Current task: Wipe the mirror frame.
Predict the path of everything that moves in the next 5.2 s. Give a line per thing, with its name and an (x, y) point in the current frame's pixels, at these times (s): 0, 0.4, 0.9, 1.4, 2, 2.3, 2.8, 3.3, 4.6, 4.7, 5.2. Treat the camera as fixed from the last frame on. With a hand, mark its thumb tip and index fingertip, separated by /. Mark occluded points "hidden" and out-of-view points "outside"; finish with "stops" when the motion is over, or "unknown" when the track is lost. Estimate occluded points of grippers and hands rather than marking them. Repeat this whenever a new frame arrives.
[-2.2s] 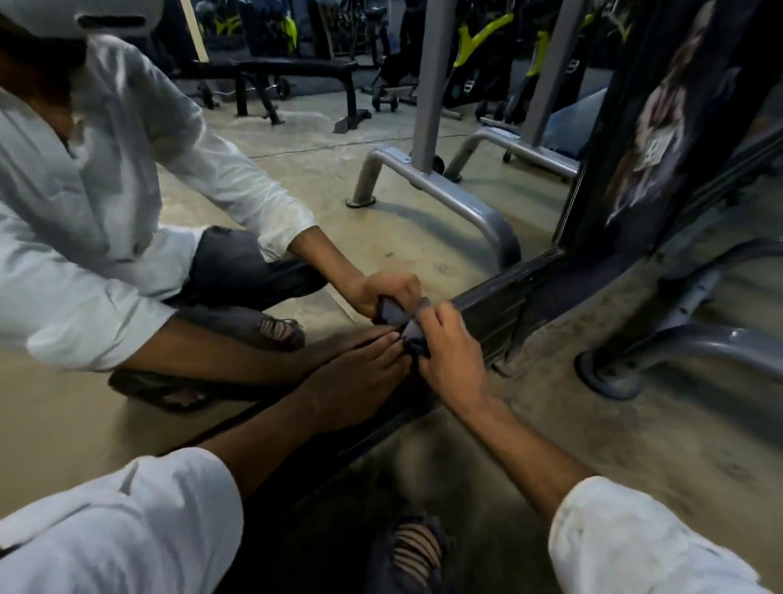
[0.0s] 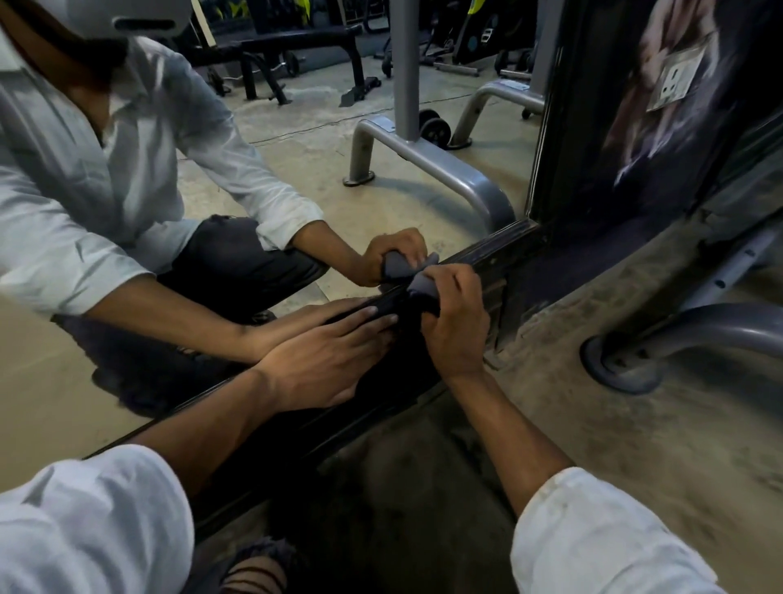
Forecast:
grey cleaning cloth: (423, 289) (428, 310) (443, 287) (443, 280) (475, 260) (528, 232) (471, 270) (550, 235) (481, 281) (483, 282) (609, 260)
right hand: (422, 295)/(431, 279) (419, 322)/(433, 306) (432, 295)/(450, 281) (455, 297)/(442, 270) (484, 276)/(475, 249) (522, 246)/(521, 229) (475, 286)/(469, 261) (540, 244)/(550, 230) (481, 280)/(480, 272) (496, 280)/(495, 265) (622, 248)/(621, 226)

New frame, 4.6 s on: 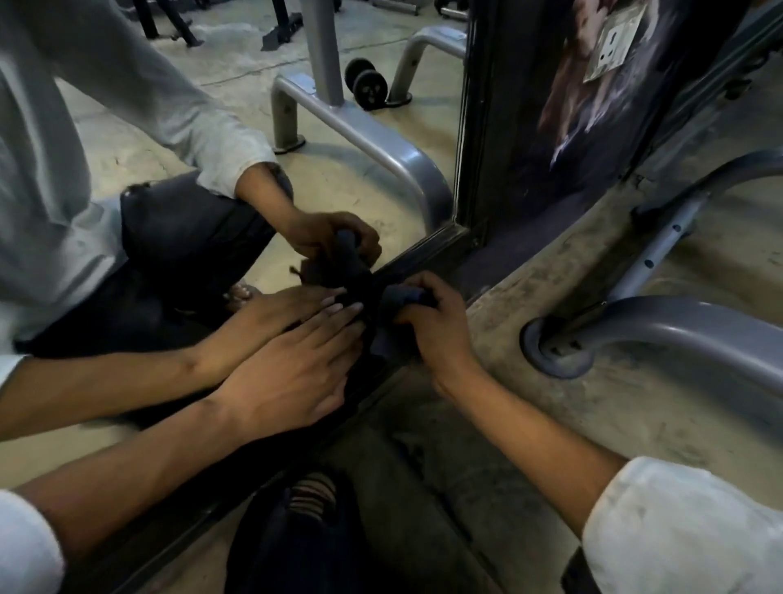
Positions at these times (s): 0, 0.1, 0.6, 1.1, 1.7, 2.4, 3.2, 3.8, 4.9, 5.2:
grey cleaning cloth: (399, 312) (402, 312) (526, 338) hidden hidden hidden hidden hidden hidden hidden
left hand: (341, 372)/(349, 330) (342, 373)/(355, 330) (412, 343)/(398, 365) unknown
right hand: (400, 312)/(397, 302) (418, 307)/(415, 293) (542, 316)/(541, 287) unknown

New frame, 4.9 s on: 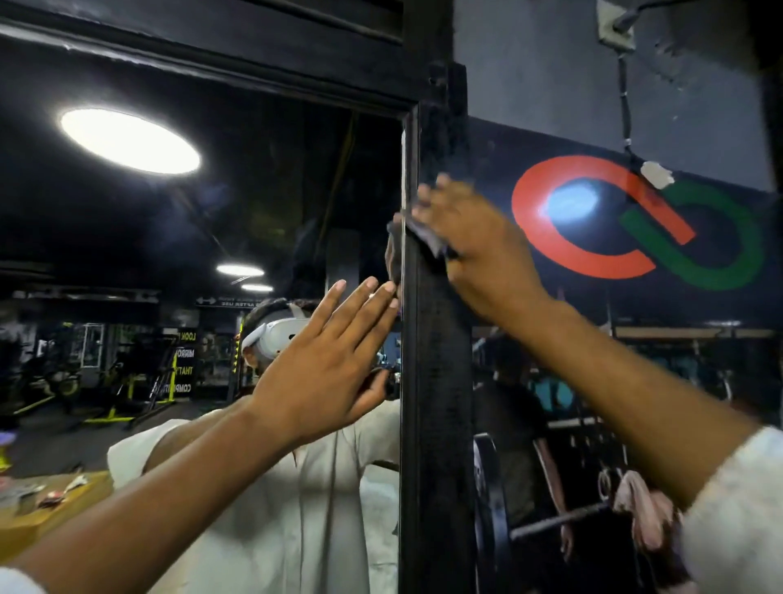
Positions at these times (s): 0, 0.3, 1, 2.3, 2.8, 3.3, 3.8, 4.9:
grey cleaning cloth: (423, 234) (425, 313) (426, 469) outside outside outside outside outside
left hand: (385, 362)/(389, 294) (388, 378)/(388, 311) (375, 468)/(373, 393) outside outside outside outside outside
right hand: (454, 237)/(421, 205) (443, 349)/(421, 290) (419, 510)/(399, 451) outside outside outside outside outside

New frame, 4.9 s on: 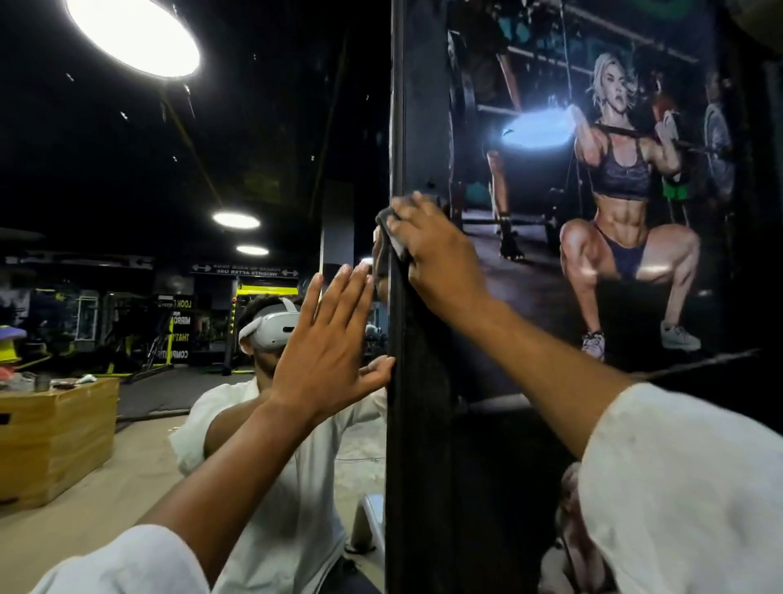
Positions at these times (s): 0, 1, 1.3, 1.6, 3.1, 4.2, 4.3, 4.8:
grey cleaning cloth: (394, 230) (425, 359) (407, 372) (408, 546) (411, 548) outside outside outside
left hand: (390, 352)/(365, 275) (390, 461)/(373, 375) (391, 480)/(367, 406) (378, 563)/(363, 463) outside outside outside outside
right hand: (413, 244)/(394, 213) (465, 390)/(432, 335) (425, 408)/(395, 367) (436, 579)/(393, 528) (414, 586)/(398, 548) outside outside outside

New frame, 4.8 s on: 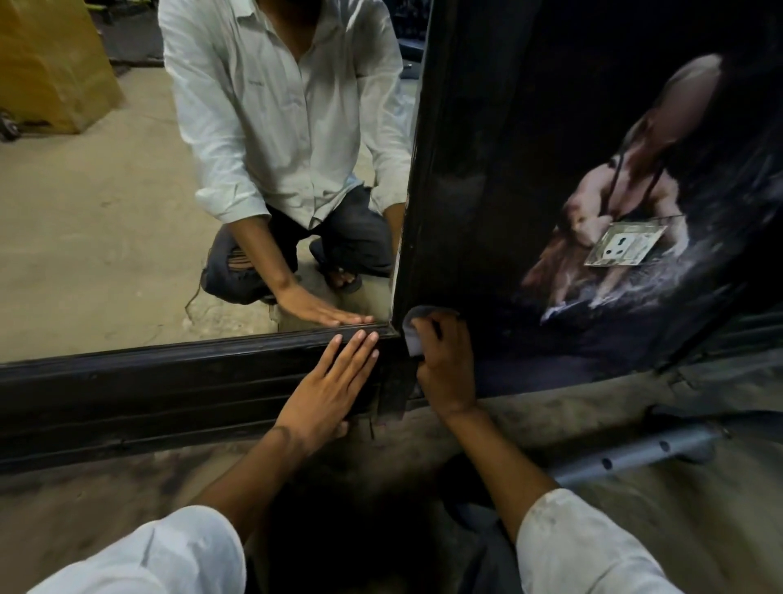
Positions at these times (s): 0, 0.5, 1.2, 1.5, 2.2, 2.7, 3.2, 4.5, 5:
grey cleaning cloth: (423, 327) (406, 360) (373, 224) hidden hidden hidden hidden hidden hidden
left hand: (349, 412)/(369, 343) (348, 417)/(371, 346) (371, 193)/(346, 204) unknown
right hand: (432, 355)/(419, 320) (409, 379)/(405, 356) (363, 196)/(367, 192) unknown

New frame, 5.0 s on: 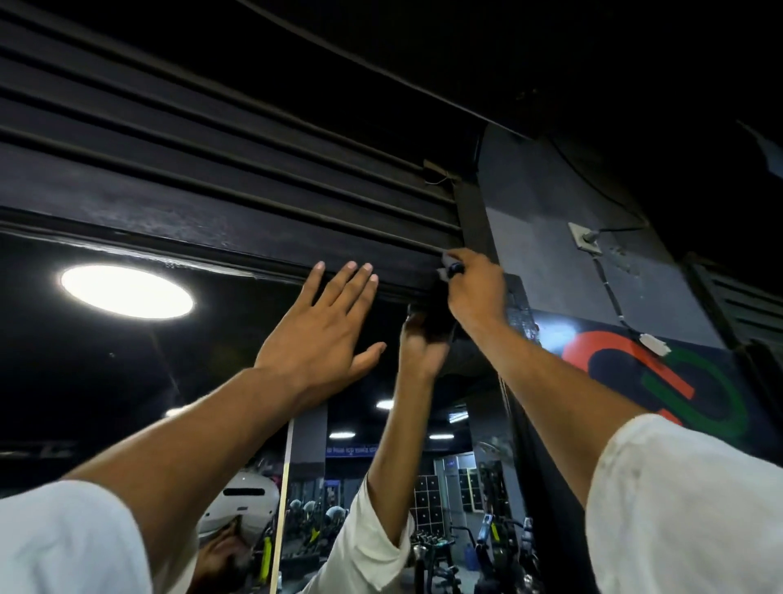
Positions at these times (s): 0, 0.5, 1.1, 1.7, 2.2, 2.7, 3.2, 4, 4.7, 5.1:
grey cleaning cloth: (449, 269) (468, 288) (393, 267) (320, 263) (297, 250) (248, 255) (267, 242) (218, 231) (95, 200) (15, 191)
left hand: (385, 340)/(371, 271) (323, 315)/(313, 248) (322, 321)/(312, 254) (244, 302)/(251, 229) (201, 295)/(209, 217) (200, 299)/(204, 221) (187, 306)/(205, 231) (8, 254)/(63, 180) outside/(23, 181) outside
right hand: (459, 273)/(449, 260) (492, 293)/(475, 281) (407, 276)/(390, 256) (332, 272)/(316, 250) (309, 258)/(297, 228) (264, 262)/(255, 223) (278, 243)/(265, 219) (236, 240)/(217, 222) (111, 207)/(103, 171) (22, 199)/(17, 168)

